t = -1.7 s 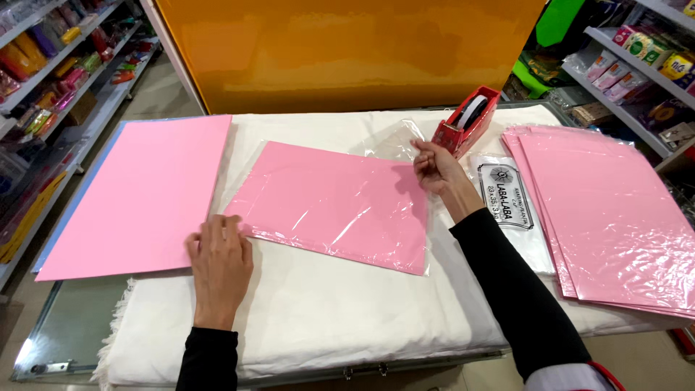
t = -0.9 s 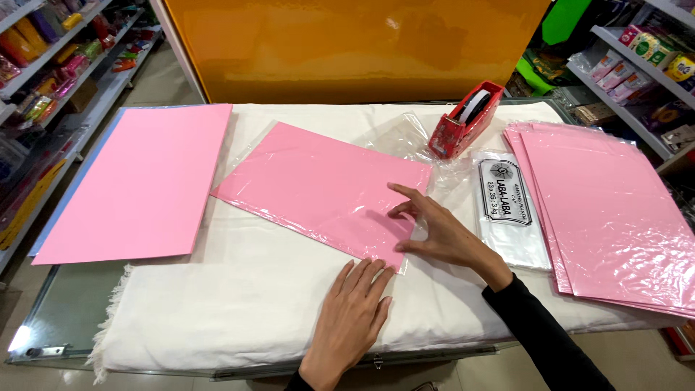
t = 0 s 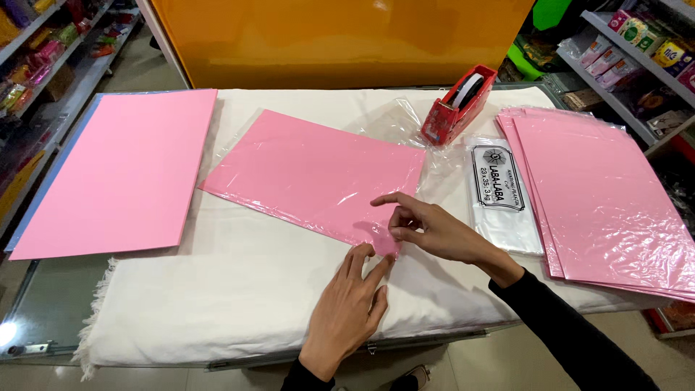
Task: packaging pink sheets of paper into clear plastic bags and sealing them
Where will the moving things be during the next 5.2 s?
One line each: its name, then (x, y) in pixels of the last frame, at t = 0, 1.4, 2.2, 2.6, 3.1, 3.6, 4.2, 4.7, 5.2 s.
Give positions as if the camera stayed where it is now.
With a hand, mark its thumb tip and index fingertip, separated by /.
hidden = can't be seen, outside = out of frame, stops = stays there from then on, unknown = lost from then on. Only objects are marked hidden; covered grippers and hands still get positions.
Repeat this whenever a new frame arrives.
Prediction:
pink sheet in clear plastic sleeve: (318, 179) (317, 177) (314, 220) (313, 222) (310, 220) (310, 220) (318, 199) (317, 161) (316, 161)
labeled pack of plastic bags: (502, 195) (502, 195) (502, 195) (496, 184) (504, 173) (480, 183) stops
empty clear plastic bag: (404, 128) (404, 128) (404, 128) (404, 128) (419, 168) (421, 175) stops
left hand: (382, 290)/(393, 255) (384, 290)/(382, 254) (327, 332)/(320, 311) (304, 324)/(307, 301) (437, 224)/(439, 202) (526, 329)/(507, 312) (271, 186)/(233, 169) (266, 183)/(267, 165) (281, 201)/(276, 175)
right hand: (391, 231)/(372, 207) (415, 191)/(417, 184) (400, 236)/(387, 218) (444, 230)/(473, 163) (519, 184)/(524, 149) (428, 236)/(459, 216) (368, 181)/(367, 166) (373, 233)/(362, 189) (372, 225)/(367, 182)

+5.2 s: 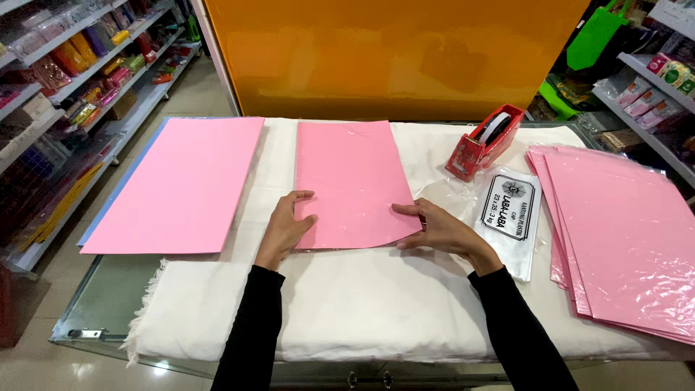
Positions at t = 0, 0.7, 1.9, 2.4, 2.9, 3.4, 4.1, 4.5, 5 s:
left hand: (316, 219)/(313, 195) (301, 222)/(303, 210) (301, 262)/(300, 260) (298, 260)/(296, 263) (294, 253)/(288, 252) (370, 286)/(368, 250) stops
right hand: (400, 248)/(396, 207) (408, 255)/(400, 213) (424, 250)/(428, 249) (421, 247)/(425, 248) (415, 246)/(424, 248) (417, 244)/(427, 239) (477, 139)/(493, 137) (471, 144)/(472, 144) (424, 156)/(423, 158)

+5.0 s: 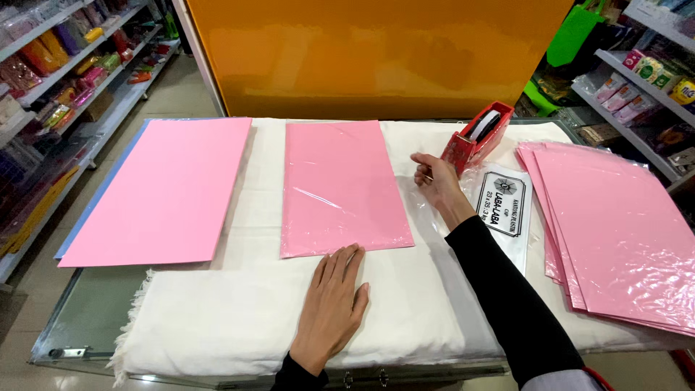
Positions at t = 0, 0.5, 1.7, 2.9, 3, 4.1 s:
right hand: (415, 155)/(414, 156) (377, 239)/(382, 246) (369, 251)/(396, 224) (466, 135)/(483, 133) (467, 128)/(476, 128) (355, 190)/(351, 196)

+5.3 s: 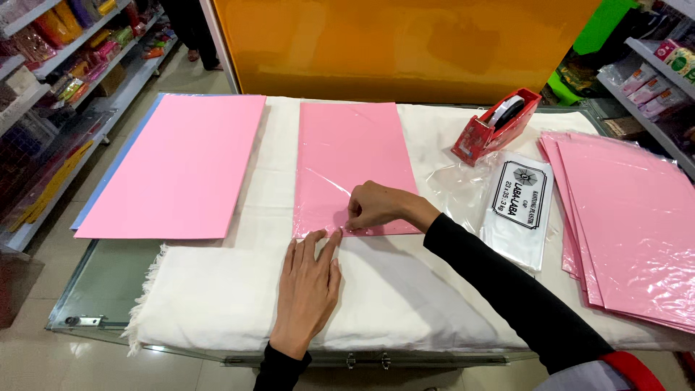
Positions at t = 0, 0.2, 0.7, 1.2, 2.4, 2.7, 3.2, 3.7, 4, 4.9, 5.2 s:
left hand: (333, 262)/(340, 231) (333, 262)/(338, 232) (333, 262)/(339, 230) (332, 264)/(340, 231) (334, 263)/(339, 229) (329, 264)/(331, 229) (292, 265)/(295, 235) (291, 265)/(299, 235) (288, 263)/(292, 236) (298, 263)/(299, 232) (298, 263)/(299, 232)
right hand: (349, 228)/(365, 234) (349, 233)/(370, 213) (362, 231)/(372, 225) (393, 187)/(401, 187) (459, 135)/(461, 140) (405, 125)/(412, 130) (315, 212)/(320, 219) (311, 222)/(318, 231) (311, 224)/(321, 232) (315, 234)/(328, 216) (326, 239)/(349, 214)

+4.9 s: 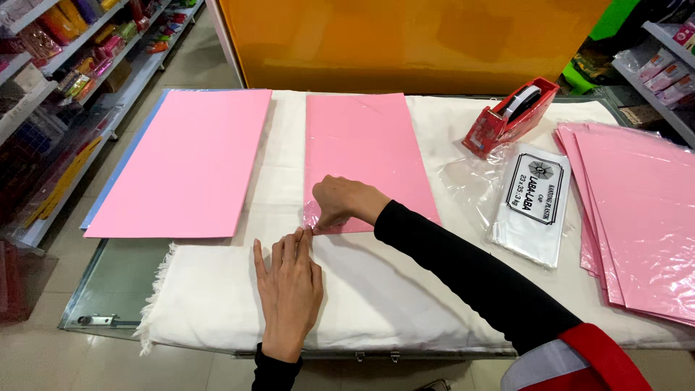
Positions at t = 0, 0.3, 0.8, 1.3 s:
right hand: (325, 231)/(338, 213) (337, 236)/(359, 210) (506, 111)/(508, 119) (499, 108)/(501, 109)

